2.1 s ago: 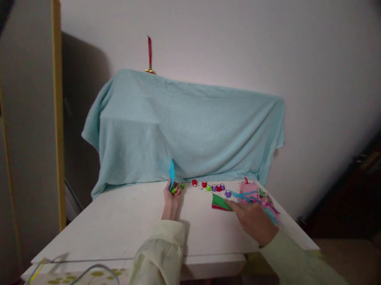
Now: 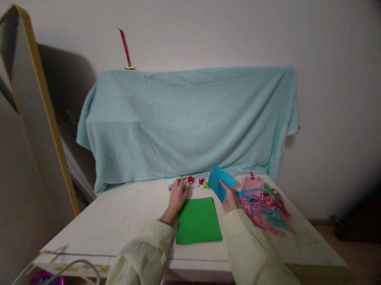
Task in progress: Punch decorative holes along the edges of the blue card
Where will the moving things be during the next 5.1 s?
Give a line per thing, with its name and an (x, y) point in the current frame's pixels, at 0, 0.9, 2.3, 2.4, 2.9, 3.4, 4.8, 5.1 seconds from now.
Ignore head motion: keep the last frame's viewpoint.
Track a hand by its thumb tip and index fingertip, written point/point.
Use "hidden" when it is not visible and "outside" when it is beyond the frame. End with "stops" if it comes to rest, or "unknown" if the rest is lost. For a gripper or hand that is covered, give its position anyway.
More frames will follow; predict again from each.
blue card: (221, 182) (214, 183) (210, 186) (210, 186) (208, 187) (207, 187) (207, 190) (207, 191)
left hand: (189, 186)/(188, 178) (198, 180)/(199, 178) (194, 181)/(193, 179) (193, 180)/(194, 180) (193, 181)/(196, 179) (194, 181)/(196, 180) (199, 189)/(200, 184) (200, 190)/(200, 186)
right hand: (221, 181)/(223, 177) (219, 182)/(219, 177) (214, 184)/(214, 184) (214, 184)/(214, 184) (213, 185)/(213, 185) (213, 185)/(213, 185) (211, 186)/(210, 185) (210, 186)/(210, 184)

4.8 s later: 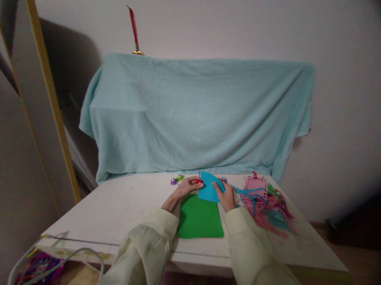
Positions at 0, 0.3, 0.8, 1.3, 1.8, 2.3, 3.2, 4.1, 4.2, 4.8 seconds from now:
blue card: (210, 187) (210, 188) (208, 189) (210, 186) (210, 185) (211, 185) (215, 181) (213, 182) stops
left hand: (203, 186)/(204, 180) (204, 186)/(204, 182) (204, 186)/(203, 183) (204, 185)/(203, 180) (202, 182)/(202, 177) (203, 183)/(203, 179) (200, 180)/(202, 176) (200, 179)/(201, 177) (199, 179)/(201, 177) (204, 185)/(205, 182)

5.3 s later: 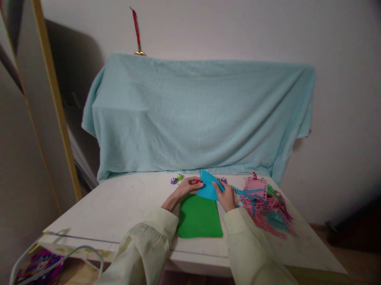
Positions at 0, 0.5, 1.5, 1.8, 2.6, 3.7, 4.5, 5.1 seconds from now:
right hand: (214, 183)/(214, 181) (215, 183)/(213, 181) (211, 186)/(210, 184) (212, 185)/(211, 185) (213, 185)/(213, 189) (215, 183)/(215, 186) stops

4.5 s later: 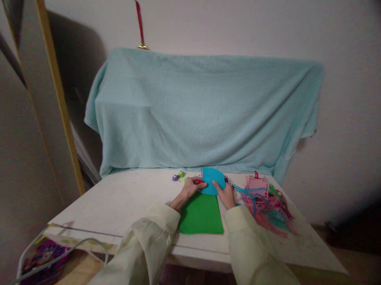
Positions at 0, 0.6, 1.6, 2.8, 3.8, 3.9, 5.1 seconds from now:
blue card: (213, 180) (216, 179) (217, 178) (218, 177) (212, 186) (214, 186) (215, 189)
left hand: (208, 185)/(206, 182) (209, 185)/(207, 179) (208, 183)/(207, 178) (202, 177)/(203, 177) (207, 183)/(208, 182) stops
right hand: (215, 182)/(215, 185) (217, 181)/(217, 183) (219, 180)/(218, 182) (220, 179)/(220, 181) (206, 187)/(207, 179) (210, 186)/(208, 180) (216, 181)/(213, 178)

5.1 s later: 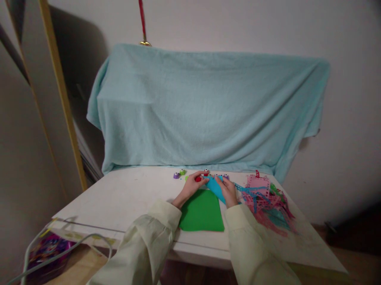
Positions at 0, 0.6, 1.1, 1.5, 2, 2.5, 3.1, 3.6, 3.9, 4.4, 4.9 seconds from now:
blue card: (215, 188) (215, 183) (214, 187) (214, 188) (216, 188) (203, 181) (211, 178) (228, 171) (225, 172) (219, 173) (211, 178)
left hand: (209, 180)/(209, 174) (208, 180)/(208, 180) (210, 181)/(211, 181) (210, 181)/(210, 182) (209, 180)/(209, 181) (194, 167)/(197, 177) (195, 169)/(195, 169) (202, 179)/(203, 170) (204, 185)/(209, 180) (203, 173)/(207, 175) (201, 170)/(202, 176)
right hand: (217, 179)/(214, 176) (212, 182)/(210, 175) (215, 180)/(213, 179) (214, 180)/(212, 180) (227, 176)/(223, 174) (220, 177)/(220, 174) (217, 179)/(218, 183) (227, 176)/(228, 178) (224, 176)/(226, 176) (223, 176)/(227, 184) (217, 179)/(218, 180)

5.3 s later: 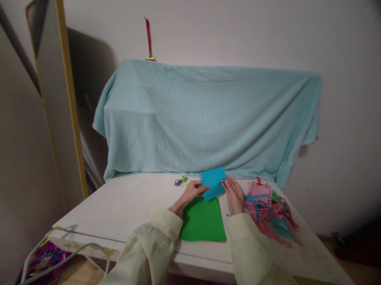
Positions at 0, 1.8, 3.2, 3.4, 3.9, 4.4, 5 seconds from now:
blue card: (213, 183) (195, 167) (198, 169) stops
purple craft punch: (177, 182) (197, 163) (207, 182) stops
left hand: (209, 188)/(206, 193) (202, 178)/(203, 184) (199, 177)/(198, 181) stops
right hand: (228, 183)/(229, 177) (189, 166)/(193, 161) (206, 184)/(208, 179) stops

